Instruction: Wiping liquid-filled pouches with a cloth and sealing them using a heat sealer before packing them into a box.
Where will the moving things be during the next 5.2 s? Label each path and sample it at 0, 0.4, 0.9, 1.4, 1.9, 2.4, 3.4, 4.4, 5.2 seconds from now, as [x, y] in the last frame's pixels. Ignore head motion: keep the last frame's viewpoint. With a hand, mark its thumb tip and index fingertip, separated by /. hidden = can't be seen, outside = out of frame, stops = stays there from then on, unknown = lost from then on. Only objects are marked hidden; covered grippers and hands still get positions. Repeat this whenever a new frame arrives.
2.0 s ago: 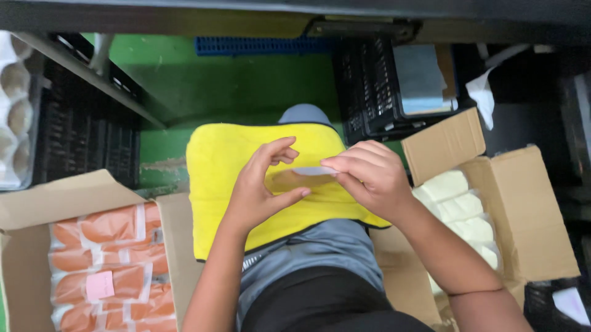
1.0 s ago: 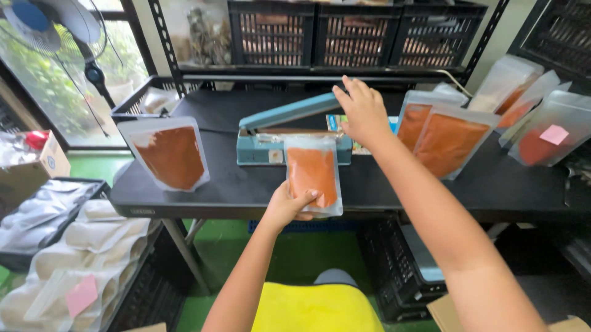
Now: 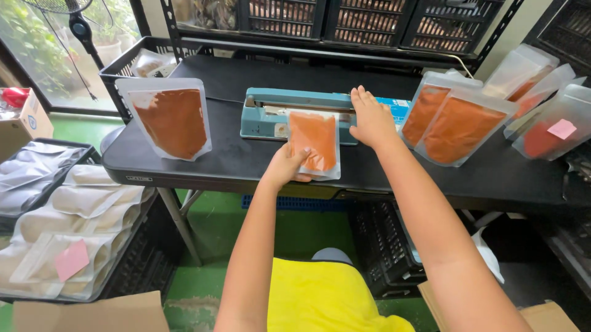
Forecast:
clear pouch with orange contents: [313, 143] [315, 145] [315, 144] [315, 142] [314, 144] [315, 144] [323, 142] [475, 143] [478, 143]
teal heat sealer lever arm: [305, 98] [309, 99] [309, 98] [306, 97] [305, 98] [305, 98] [307, 83] stops
left hand: [312, 146]/[304, 143] [313, 148]/[306, 145] [311, 147]/[307, 145] [321, 150]/[313, 154] [312, 148]/[307, 149] [310, 149]/[305, 149] [317, 149]/[311, 146] [444, 177]/[434, 152] [334, 142]/[333, 118]
right hand: [353, 128]/[353, 92] [360, 127]/[356, 93] [364, 123]/[354, 91] [355, 119]/[352, 94] [363, 114]/[355, 103] [364, 114]/[355, 102] [347, 83]/[349, 63] [496, 116]/[491, 111] [391, 112]/[392, 93]

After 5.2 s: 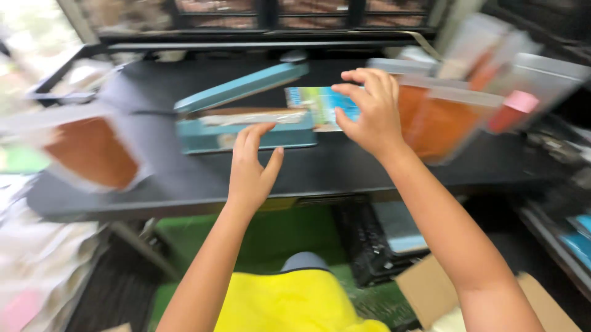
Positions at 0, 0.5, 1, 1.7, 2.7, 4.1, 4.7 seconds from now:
clear pouch with orange contents: [85, 150] [85, 150] [106, 145] [212, 220] [302, 286] [317, 302] [306, 315]
yellow cloth with dark trim: [291, 304] [291, 304] [291, 304] [291, 304] outside outside outside
left hand: [280, 150]/[274, 125] [71, 167]/[58, 148] [71, 168]/[39, 141] [178, 206]/[178, 206] [292, 287]/[288, 303] outside [350, 306]/[345, 308]
right hand: [338, 109]/[335, 90] [171, 149]/[155, 115] [116, 168]/[135, 130] [240, 225]/[240, 208] [370, 324]/outside outside [368, 314]/[363, 311]

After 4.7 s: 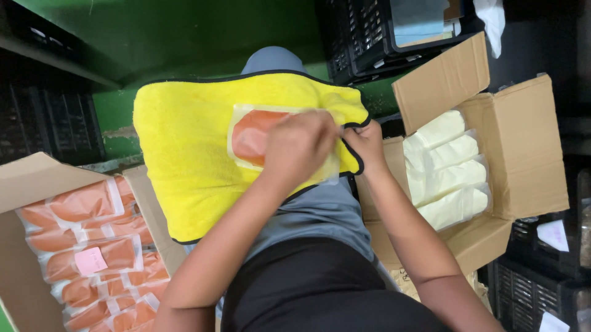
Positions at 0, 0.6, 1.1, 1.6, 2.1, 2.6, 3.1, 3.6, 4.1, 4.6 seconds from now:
clear pouch with orange contents: [277, 143] [281, 146] [280, 146] [279, 148] [276, 147] [276, 148] [276, 146] [275, 139] [262, 99] [280, 156]
left hand: [333, 130]/[327, 133] [321, 115]/[317, 119] [318, 114]/[316, 119] [316, 118]/[313, 123] [317, 119]/[312, 123] [312, 116]/[309, 121] [313, 113]/[304, 122] [311, 99]/[302, 112] [315, 118]/[310, 121] [344, 188]/[330, 175]
right hand: [348, 128]/[343, 126] [342, 128]/[336, 132] [328, 139]/[332, 125] [325, 145]/[324, 129] [324, 133]/[325, 118] [329, 130]/[328, 115] [329, 124]/[321, 118] [313, 167]/[309, 143] [323, 143]/[319, 121] [335, 135]/[336, 121]

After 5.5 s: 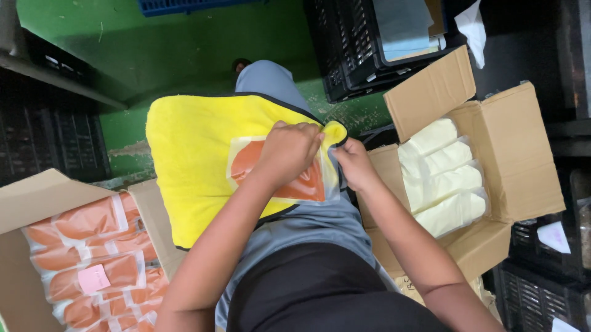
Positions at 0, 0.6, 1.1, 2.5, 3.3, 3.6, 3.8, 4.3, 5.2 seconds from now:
clear pouch with orange contents: [281, 169] [282, 167] [279, 168] [275, 154] [277, 96] outside outside outside outside
yellow cloth with dark trim: [238, 164] [237, 163] [234, 163] [239, 145] stops
left hand: [321, 135]/[312, 143] [317, 130]/[310, 141] [316, 129]/[310, 138] [295, 129]/[293, 130] [294, 140]/[243, 66] outside outside outside outside
right hand: [330, 149]/[325, 147] [332, 145]/[324, 140] [329, 140]/[322, 137] [372, 132]/[371, 114] outside unknown

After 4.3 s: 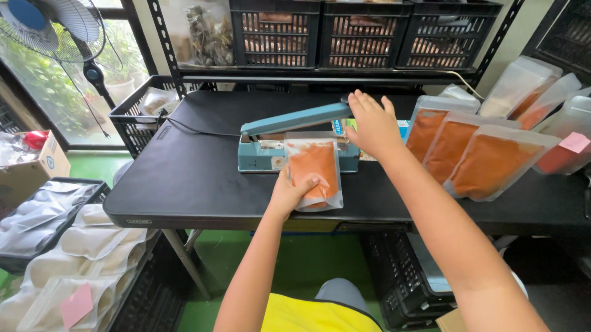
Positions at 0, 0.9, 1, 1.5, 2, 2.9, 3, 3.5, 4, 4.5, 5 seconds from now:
clear pouch with orange contents: [313, 172] [310, 175] [310, 175] [309, 176] [310, 175] [308, 176] [308, 176] [308, 177] [320, 172] [418, 160] [436, 152]
teal heat sealer lever arm: [300, 118] [300, 130] [300, 130] [299, 130] [299, 129] [296, 131] [297, 131] [295, 131] [294, 116] stops
left hand: [323, 177]/[296, 161] [319, 179]/[291, 163] [318, 179]/[291, 163] [318, 180]/[290, 164] [315, 179]/[289, 163] [317, 179]/[288, 165] [316, 179]/[288, 165] [316, 181]/[289, 166] [320, 192]/[304, 165] [399, 190]/[379, 152] [387, 223]/[391, 190]
right hand: [346, 129]/[350, 95] [350, 140]/[348, 118] [355, 138]/[348, 118] [358, 134]/[347, 119] [354, 124]/[348, 124] [350, 120]/[348, 127] [350, 119]/[348, 127] [350, 118]/[348, 125] [345, 107]/[340, 87] [434, 123]/[431, 124] [455, 129]/[455, 106]

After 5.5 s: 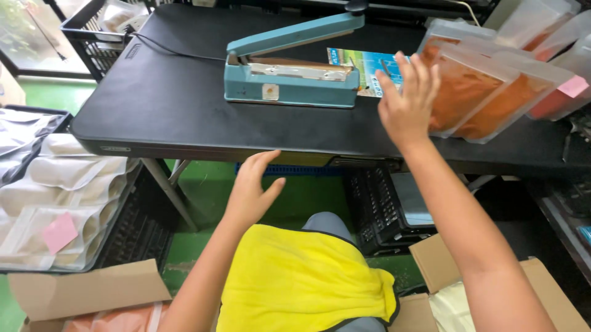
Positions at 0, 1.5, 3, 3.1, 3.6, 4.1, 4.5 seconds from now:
clear pouch with orange contents: [122, 322] [122, 322] outside outside [197, 272] [270, 269] [269, 227]
yellow cloth with dark trim: [300, 279] [300, 279] [300, 279] [300, 279] [300, 279] [300, 279] [308, 290]
left hand: [281, 180]/[278, 152] outside outside outside [191, 318]/[174, 308] [253, 259]/[255, 270] [254, 234]/[258, 233]
right hand: [393, 88]/[379, 73] [172, 323]/[151, 324] [152, 325]/[139, 331] [144, 327]/[134, 331] [213, 267]/[211, 263] [320, 241]/[314, 220] [400, 248]/[404, 245]

